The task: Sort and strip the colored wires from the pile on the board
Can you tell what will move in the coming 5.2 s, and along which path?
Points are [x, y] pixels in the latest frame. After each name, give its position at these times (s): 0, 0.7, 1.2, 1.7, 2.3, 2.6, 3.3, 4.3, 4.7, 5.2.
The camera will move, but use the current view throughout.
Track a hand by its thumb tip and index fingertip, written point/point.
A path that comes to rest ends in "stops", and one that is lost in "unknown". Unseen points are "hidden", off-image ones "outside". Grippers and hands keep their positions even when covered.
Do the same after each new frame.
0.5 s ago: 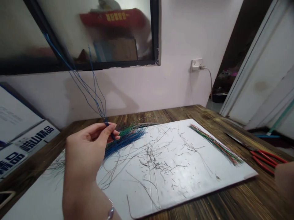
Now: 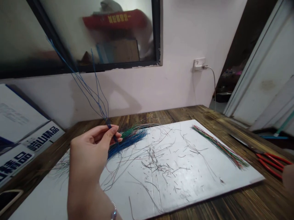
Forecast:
small bunch of blue wires: [107, 122] [104, 126] [104, 127] [104, 127] [104, 129] [102, 127] [104, 128] [105, 129] [124, 125] [160, 125]
single thin wire: hidden hidden hidden hidden hidden hidden hidden [151, 133] [163, 135] [178, 128]
left hand: [118, 129]/[118, 128] [115, 130]/[112, 131] [113, 131]/[112, 132] [114, 131]/[111, 133] [113, 131]/[109, 133] [112, 130]/[109, 131] [113, 129]/[111, 133] [114, 130]/[112, 131] [131, 127]/[131, 132] [166, 128]/[167, 137]

